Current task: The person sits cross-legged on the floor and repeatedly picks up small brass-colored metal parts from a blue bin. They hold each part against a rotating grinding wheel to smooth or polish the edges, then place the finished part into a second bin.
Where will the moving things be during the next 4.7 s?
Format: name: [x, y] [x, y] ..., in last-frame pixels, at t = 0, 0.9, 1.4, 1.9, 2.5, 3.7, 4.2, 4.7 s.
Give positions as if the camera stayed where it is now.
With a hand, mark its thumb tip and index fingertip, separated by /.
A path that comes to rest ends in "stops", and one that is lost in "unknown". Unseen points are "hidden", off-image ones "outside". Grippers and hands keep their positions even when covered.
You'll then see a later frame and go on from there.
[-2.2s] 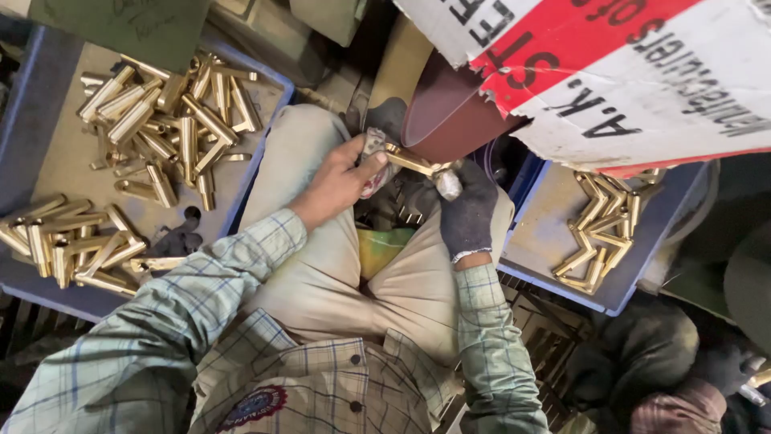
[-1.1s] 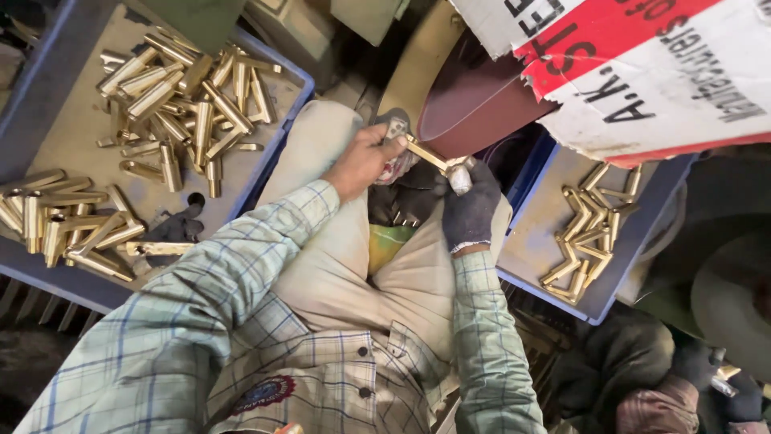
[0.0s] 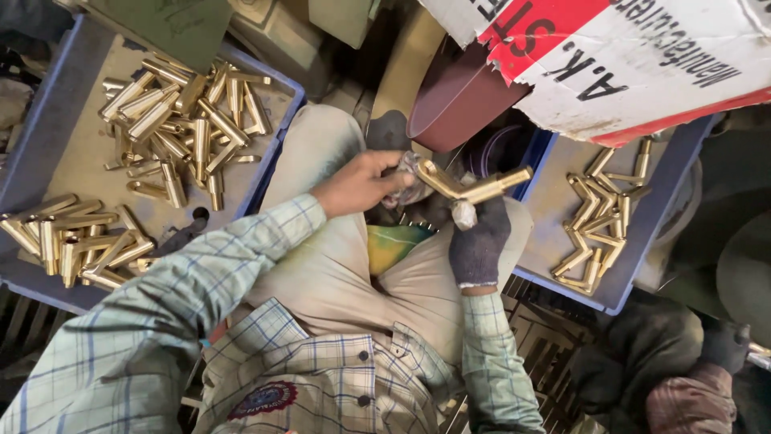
L-shaped brass handle: [464, 190] [449, 169] [444, 172] [442, 170] [438, 165] [419, 161] [457, 178] [456, 241]
dirty grey and red rag: [407, 181] [405, 173] [401, 176] [400, 176] [398, 168] [384, 165] [395, 162] [390, 213]
left hand: [412, 180]/[424, 171] [413, 152]/[415, 160] [409, 153]/[412, 162] [408, 157]/[409, 162] [404, 152]/[409, 156] [390, 142]/[397, 149] [398, 163]/[410, 154] [387, 224]/[407, 192]
right hand: [460, 199]/[473, 184] [441, 196]/[447, 182] [440, 202]/[438, 198] [442, 183]/[452, 167] [438, 185]/[458, 165] [427, 196]/[431, 189] [461, 184]/[473, 157] [462, 249]/[486, 221]

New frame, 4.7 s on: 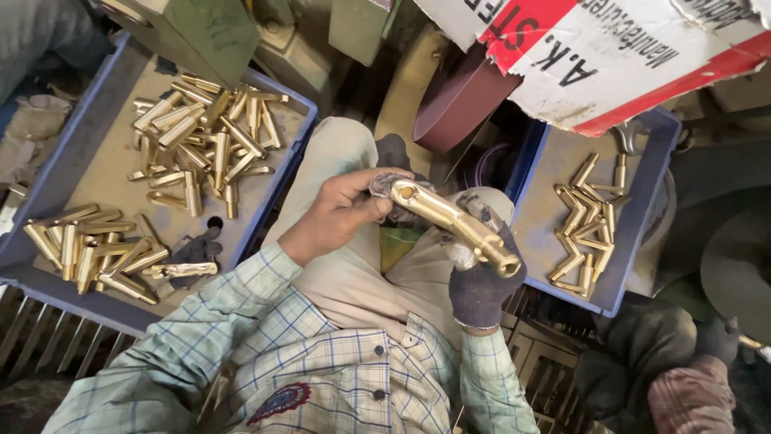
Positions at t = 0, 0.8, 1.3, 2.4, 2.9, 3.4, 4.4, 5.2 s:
L-shaped brass handle: [455, 219] [421, 217] [405, 204] [419, 186] [422, 178] [422, 178] [389, 219] [418, 200]
dirty grey and red rag: [395, 195] [416, 195] [407, 185] [400, 192] [403, 189] [397, 192] [378, 201] [396, 197]
left hand: [392, 205]/[409, 177] [420, 192]/[435, 188] [410, 171]/[420, 177] [404, 158]/[416, 166] [401, 160]/[413, 163] [401, 155]/[406, 165] [372, 201]/[386, 191] [399, 192]/[412, 183]
right hand: [461, 226]/[481, 203] [452, 229]/[441, 212] [403, 226]/[408, 213] [459, 186]/[443, 180] [425, 180]/[435, 168] [415, 204]/[425, 195] [393, 245]/[403, 217] [462, 213]/[446, 198]

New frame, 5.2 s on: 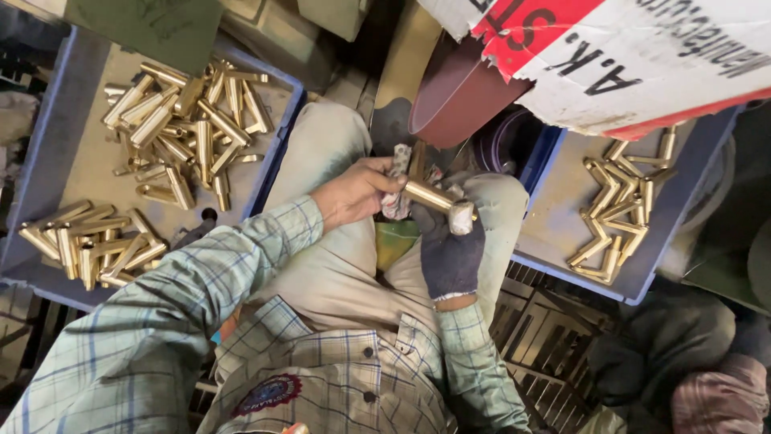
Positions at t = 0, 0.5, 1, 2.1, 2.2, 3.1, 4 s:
L-shaped brass handle: [422, 189] [426, 164] [424, 157] [186, 128] stops
L-shaped brass handle: [595, 244] [595, 244] [595, 244] [595, 244] [595, 244] [595, 244] [548, 246]
dirty grey and red rag: [398, 187] [404, 175] [403, 172] [248, 166] [279, 155] [318, 127] [336, 125]
left hand: [401, 182]/[415, 170] [408, 153]/[415, 153] [404, 149]/[410, 154] [224, 153]/[241, 145] [257, 142]/[277, 136] [304, 113]/[327, 110] [328, 115]/[346, 110]
right hand: [468, 207]/[451, 189] [427, 179]/[441, 168] [417, 182]/[437, 162] [392, 230]/[401, 197] [396, 225]/[403, 197] [599, 254]/[607, 254] [546, 261]/[564, 249]

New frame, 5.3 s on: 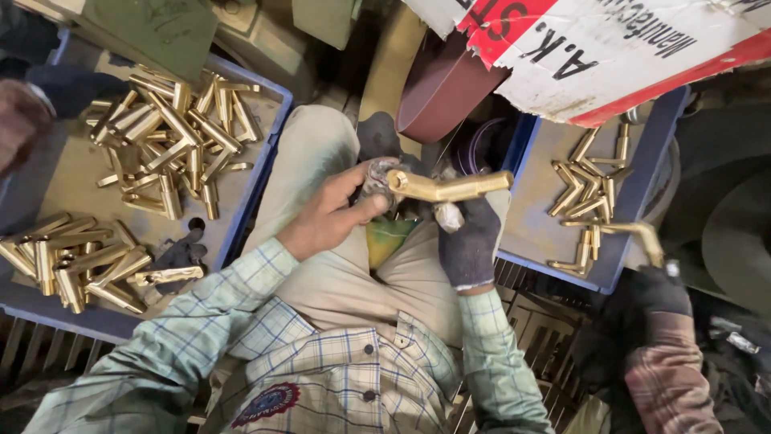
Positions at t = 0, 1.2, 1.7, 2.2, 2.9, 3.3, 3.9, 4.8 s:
L-shaped brass handle: [443, 189] [404, 149] [398, 151] [440, 164] [459, 184] [444, 169] [441, 160] [433, 162]
dirty grey and red rag: [383, 184] [370, 158] [365, 159] [381, 155] [402, 176] [399, 170] [396, 166] [389, 169]
left hand: [382, 201]/[393, 168] [371, 137]/[378, 146] [369, 133]/[375, 143] [384, 165]/[394, 135] [404, 179]/[414, 168] [403, 160]/[406, 156] [400, 153]/[404, 151] [397, 154]/[400, 153]
right hand: [437, 199]/[444, 186] [424, 164]/[424, 156] [422, 171]/[430, 159] [436, 175]/[449, 158] [453, 189]/[464, 178] [437, 185]/[448, 169] [436, 179]/[445, 163] [432, 181]/[446, 166]

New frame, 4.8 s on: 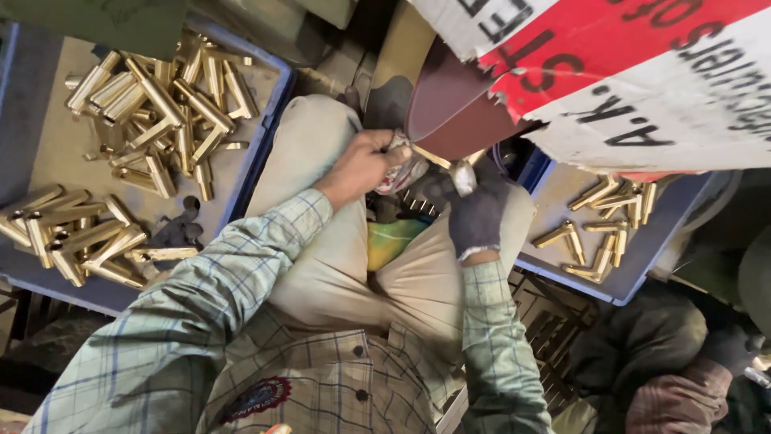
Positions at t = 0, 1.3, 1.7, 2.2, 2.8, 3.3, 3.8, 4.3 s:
L-shaped brass handle: [448, 163] [418, 158] [425, 152] [434, 155] [439, 255] [445, 255] [415, 219] [407, 202]
dirty grey and red rag: [400, 166] [383, 165] [387, 157] [379, 157] [397, 210] [388, 191] [409, 191] [403, 178]
left hand: [409, 151]/[413, 149] [392, 142]/[396, 148] [394, 143]/[402, 142] [385, 147]/[395, 143] [428, 242]/[423, 201] [360, 168]/[386, 172] [412, 187]/[430, 185] [409, 168]/[423, 170]
right hand: [446, 181]/[464, 165] [435, 185]/[438, 182] [434, 174]/[440, 163] [450, 171]/[458, 152] [433, 276]/[471, 249] [451, 271]/[474, 253] [404, 245]/[418, 226] [420, 222]/[411, 207]

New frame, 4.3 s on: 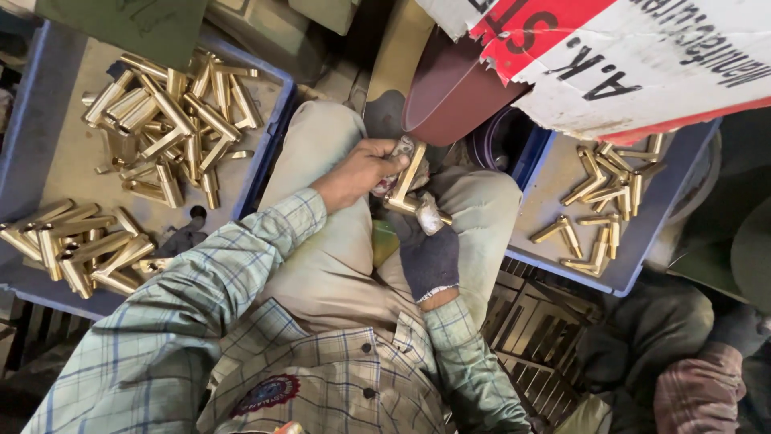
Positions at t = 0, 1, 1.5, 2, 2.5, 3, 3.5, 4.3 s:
L-shaped brass handle: [406, 193] [416, 166] [421, 152] [421, 155] [413, 269] [380, 261] [206, 133] hidden
dirty grey and red rag: [401, 170] [394, 174] [399, 170] [399, 167] [402, 215] [379, 200] [191, 162] [314, 140]
left hand: [407, 159]/[420, 162] [400, 141]/[411, 148] [401, 141]/[412, 142] [401, 136]/[408, 143] [406, 204]/[420, 202] [393, 234]/[390, 191] [187, 142]/[198, 139] [293, 132]/[323, 121]
right hand: [420, 211]/[410, 198] [452, 173]/[437, 167] [421, 163]/[423, 158] [406, 173]/[425, 156] [430, 262]/[439, 232] [397, 255]/[406, 225] [384, 244]/[390, 217] [546, 237]/[556, 231]

